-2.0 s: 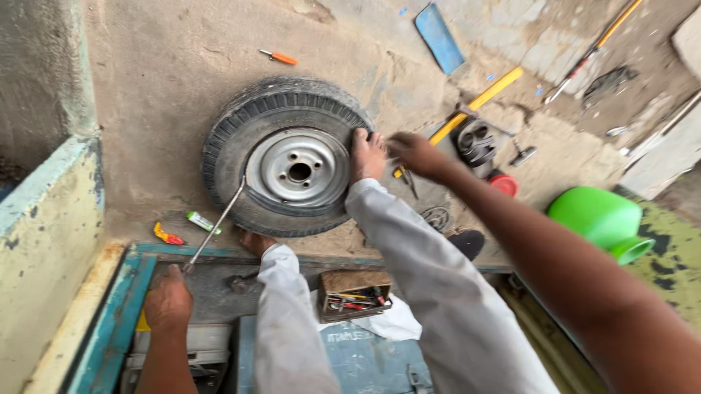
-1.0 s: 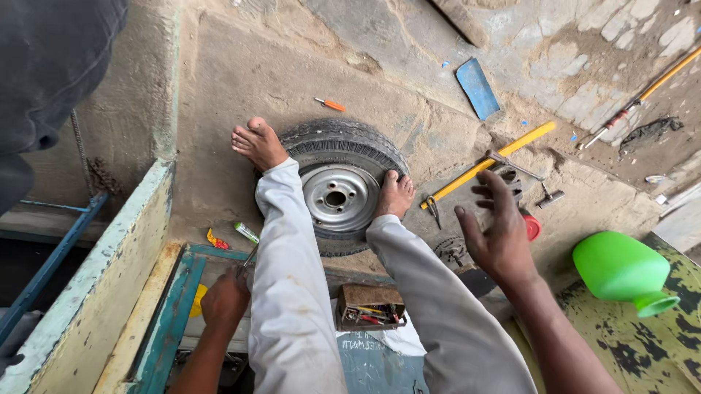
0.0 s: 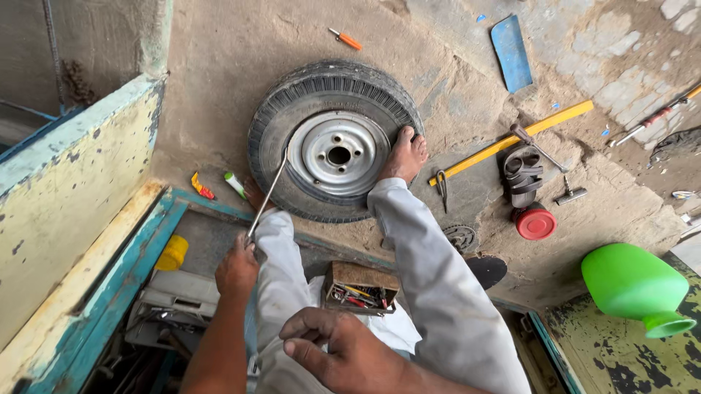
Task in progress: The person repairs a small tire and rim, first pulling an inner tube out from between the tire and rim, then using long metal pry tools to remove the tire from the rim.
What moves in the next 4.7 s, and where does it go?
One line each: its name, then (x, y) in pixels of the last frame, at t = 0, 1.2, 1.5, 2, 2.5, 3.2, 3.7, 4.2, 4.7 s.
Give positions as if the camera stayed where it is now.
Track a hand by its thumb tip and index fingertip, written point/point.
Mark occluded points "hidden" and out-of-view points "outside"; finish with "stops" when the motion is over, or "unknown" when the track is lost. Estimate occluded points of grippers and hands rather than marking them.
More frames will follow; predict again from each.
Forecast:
metal pry bar with dark handle: (266, 200) (322, 181) (349, 172) (362, 145) (343, 156) (308, 210) (320, 207) (299, 207) (310, 192)
left hand: (253, 245)/(243, 233) (330, 233)/(345, 224) (326, 174)/(331, 173) (320, 162)/(324, 155) (315, 163)/(326, 157) (325, 219)/(321, 226) (313, 221)/(314, 210) (256, 249)/(268, 253) (278, 227)/(275, 230)
right hand: (292, 346)/(289, 340) (354, 221)/(356, 211) (392, 184)/(387, 173) (409, 137)/(399, 130) (376, 150)/(375, 144) (295, 250)/(297, 256) (268, 241)/(274, 242) (263, 234)/(272, 247) (271, 232)/(284, 235)

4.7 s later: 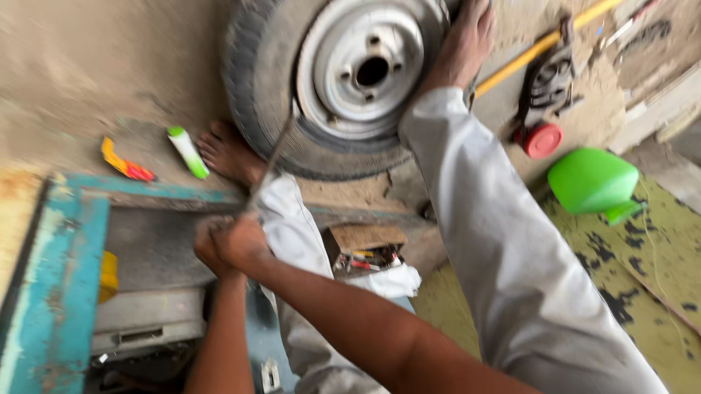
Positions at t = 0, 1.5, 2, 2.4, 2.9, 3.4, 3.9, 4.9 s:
metal pry bar with dark handle: (271, 162) (397, 114) (380, 113) (374, 181) (347, 217) (342, 217) (341, 208) (337, 201)
small tire on silver rim: (356, 63) (343, 82) (340, 86) (338, 76) (346, 73) (351, 79) (352, 79) (341, 94)
left hand: (228, 219)/(223, 223) (279, 101)/(195, 68) (275, 110)/(191, 78) (275, 102)/(192, 70) (285, 100)/(205, 63) (283, 112)/(201, 79) (284, 102)/(192, 72) (277, 104)/(186, 81)
right hand: (214, 226)/(233, 228) (425, 101)/(440, 90) (413, 94)/(408, 89) (389, 214)/(405, 219) (343, 263)/(353, 265) (342, 254)/(352, 258) (342, 239)/(347, 246) (342, 231)/(349, 234)

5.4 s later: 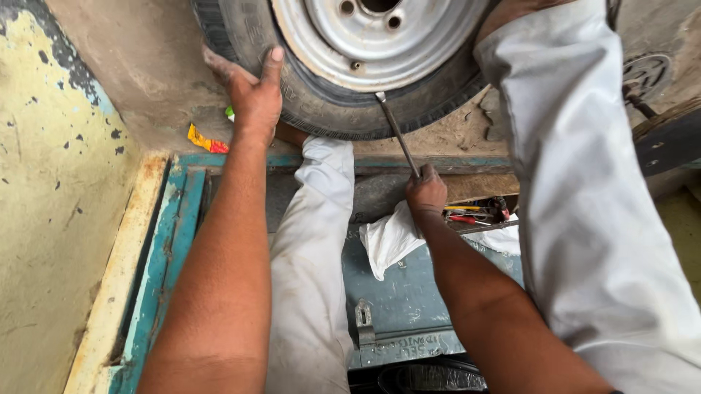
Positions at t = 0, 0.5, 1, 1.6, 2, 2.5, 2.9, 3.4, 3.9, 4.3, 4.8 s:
metal pry bar with dark handle: (402, 142) (329, 181) (305, 147) (375, 106) (591, 117) (557, 38) outside (591, 64) outside hidden hidden
small tire on silver rim: (364, 22) (381, 0) outside stops
left hand: (281, 52)/(203, 53) (280, 71)/(220, 57) outside (428, 99)/(416, 93) (545, 106)/(550, 127) (560, 341)/(568, 340) (560, 308)/(537, 287) (444, 251)/(451, 235) (427, 244)/(436, 240) (452, 309)/(460, 307) (402, 264)/(413, 258)
right hand: (414, 173)/(421, 174) (293, 206)/(291, 217) (260, 143)/(248, 157) (332, 238)/(323, 246) (463, 271)/(469, 307) (464, 130)/(460, 147) (440, 144)/(442, 157) (471, 127)/(477, 148) (490, 2)/(494, 36) outside unknown

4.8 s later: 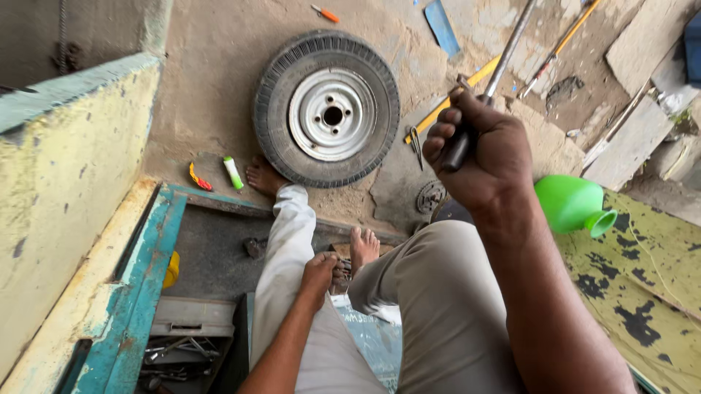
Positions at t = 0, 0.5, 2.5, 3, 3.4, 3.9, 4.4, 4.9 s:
metal pry bar with dark handle: (498, 71) (487, 96) hidden (329, 61) stops
left hand: (332, 255)/(338, 254) (322, 255)/(328, 256) (401, 202)/(411, 202) (394, 198)/(404, 199) (388, 199)/(399, 198) (384, 199)/(396, 200) (377, 199)/(388, 201) (374, 197)/(386, 199)
right hand: (468, 101)/(458, 103) (446, 152)/(441, 152) unknown

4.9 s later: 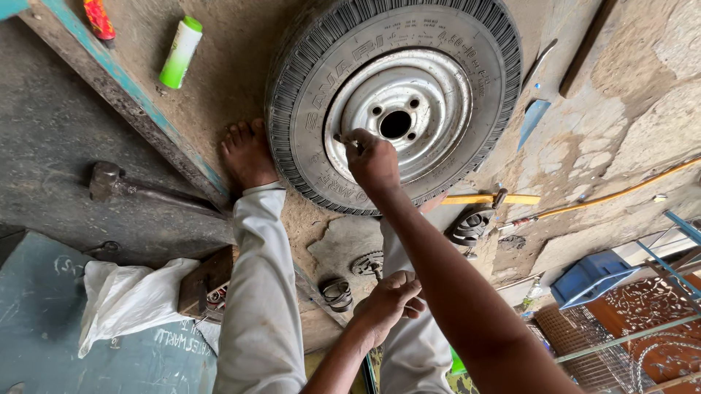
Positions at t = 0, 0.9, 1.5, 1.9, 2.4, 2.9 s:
left hand: (421, 279)/(429, 288) (418, 274)/(426, 280) (414, 274)/(424, 279) (416, 274)/(420, 274) (427, 270)/(434, 277) (426, 267)/(431, 272)
right hand: (351, 140)/(348, 140) (355, 147)/(354, 143) (348, 140)/(354, 128) (365, 138)/(355, 138) (367, 149)/(365, 137) (357, 139)/(362, 148)

